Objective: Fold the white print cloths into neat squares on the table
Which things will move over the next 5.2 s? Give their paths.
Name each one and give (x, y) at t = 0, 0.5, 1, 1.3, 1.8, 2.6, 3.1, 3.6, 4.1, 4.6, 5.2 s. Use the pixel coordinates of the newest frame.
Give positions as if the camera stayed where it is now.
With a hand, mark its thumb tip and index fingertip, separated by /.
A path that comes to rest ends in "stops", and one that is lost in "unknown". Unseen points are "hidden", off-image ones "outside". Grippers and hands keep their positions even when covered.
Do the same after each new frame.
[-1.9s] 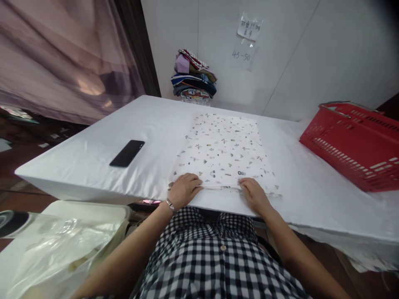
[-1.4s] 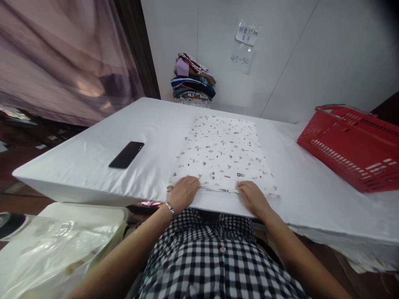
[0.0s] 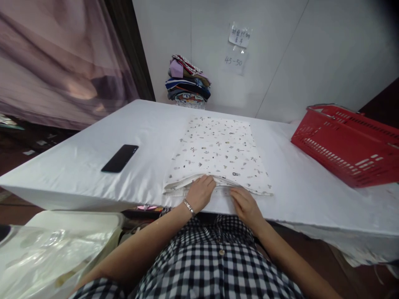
white patterned cloth: (219, 151) (220, 152) (221, 154) (221, 154) (221, 154) (221, 157) (221, 160) (221, 162) stops
left hand: (212, 187)/(214, 188) (211, 191)/(213, 192) (199, 186)/(203, 184) (194, 191)/(198, 189) (182, 188)/(187, 186) (165, 198)/(168, 202) (165, 201)/(171, 200) (160, 204)/(166, 200) (157, 207)/(165, 203) (162, 205)/(159, 203) (162, 203)/(161, 208)
right hand: (237, 199)/(229, 191) (244, 193)/(236, 188) (248, 197)/(241, 193) (249, 198)/(241, 194) (254, 199)/(249, 194) (273, 206)/(268, 201) (266, 210)/(260, 205) (176, 203)/(175, 193) (174, 197)/(168, 194) (169, 199)/(163, 195) (170, 199)/(164, 197)

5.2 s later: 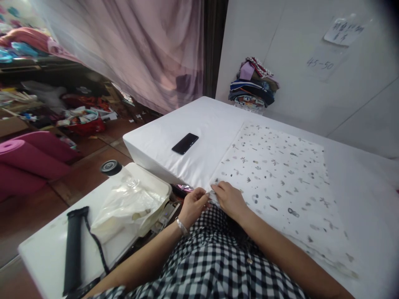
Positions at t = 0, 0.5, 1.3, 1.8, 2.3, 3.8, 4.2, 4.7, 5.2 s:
left hand: (211, 194)/(207, 197) (213, 188)/(207, 184) (210, 186)/(206, 181) (207, 187)/(206, 183) (207, 188)/(206, 183) (237, 203)/(240, 198) (240, 204)/(239, 201) (240, 197)/(237, 197) (240, 198)/(238, 197)
right hand: (216, 194)/(211, 188) (216, 195)/(212, 189) (286, 229)/(277, 218) (282, 231)/(275, 221) (274, 219)/(267, 218) (276, 221)/(269, 216) (277, 218)/(270, 216) (261, 222)/(255, 216) (258, 216)/(251, 216)

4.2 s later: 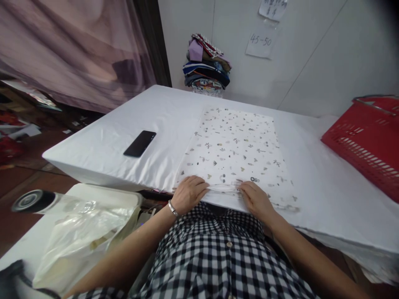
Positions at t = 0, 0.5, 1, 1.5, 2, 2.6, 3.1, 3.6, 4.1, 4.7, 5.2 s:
left hand: (208, 190)/(209, 187) (208, 184)/(207, 184) (208, 185)/(207, 184) (205, 186)/(207, 183) (199, 186)/(204, 183) (193, 189)/(199, 188) (196, 195)/(201, 185) (196, 193)/(199, 185) (198, 192)/(199, 184) (199, 193)/(200, 185) (200, 198)/(201, 185)
right hand: (243, 191)/(237, 190) (230, 199)/(225, 196) (226, 195)/(221, 197) (216, 194)/(215, 192) (211, 194)/(208, 193) (204, 196)/(201, 197) (202, 193)/(200, 192) (239, 196)/(238, 194) (271, 203)/(267, 200) (295, 210)/(286, 206) (307, 207)/(302, 203)

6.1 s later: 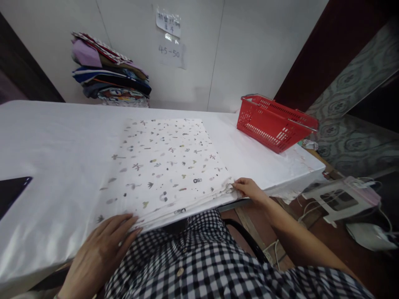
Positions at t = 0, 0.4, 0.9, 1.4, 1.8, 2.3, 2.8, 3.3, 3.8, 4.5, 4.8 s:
right hand: (233, 185)/(235, 187) (234, 180)/(238, 184) (233, 187)/(239, 189) (231, 188)/(236, 188) (233, 183)/(236, 181) (230, 182)/(233, 178) (230, 185)/(233, 182) (231, 185)/(233, 183) (232, 184)/(234, 183) (231, 184)/(232, 183) (225, 180)/(229, 178)

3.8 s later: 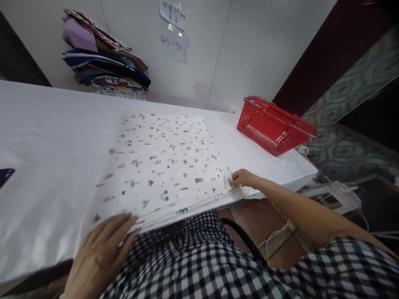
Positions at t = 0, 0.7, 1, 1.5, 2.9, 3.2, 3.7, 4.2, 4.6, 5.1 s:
right hand: (232, 185)/(235, 184) (232, 185)/(233, 184) (227, 181)/(230, 178) (227, 176)/(232, 173) (237, 180)/(240, 178) (235, 170)/(239, 168) (235, 190)/(236, 185) (235, 189)/(238, 186) (234, 171)/(234, 165) (232, 187)/(235, 184)

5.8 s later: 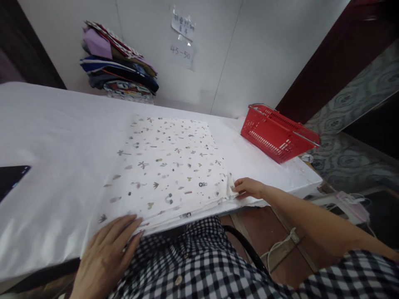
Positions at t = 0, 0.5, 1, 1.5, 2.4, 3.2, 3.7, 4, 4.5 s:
white patterned cloth: (170, 164) (176, 166) (182, 167) (183, 167) (182, 174) (177, 156) (177, 157) stops
left hand: (141, 239)/(142, 221) (145, 240)/(148, 221) (113, 251)/(133, 228) (104, 256)/(122, 234) (63, 215)/(74, 194) (124, 124)/(124, 120) (127, 129)/(126, 126) (128, 129)/(118, 129) (127, 130)/(119, 128)
right hand: (233, 192)/(236, 190) (245, 188)/(248, 187) (247, 192)/(246, 186) (251, 192)/(246, 184) (263, 175)/(257, 174) (211, 131)/(213, 135) (207, 133)/(209, 135) (204, 133)/(207, 128) unknown

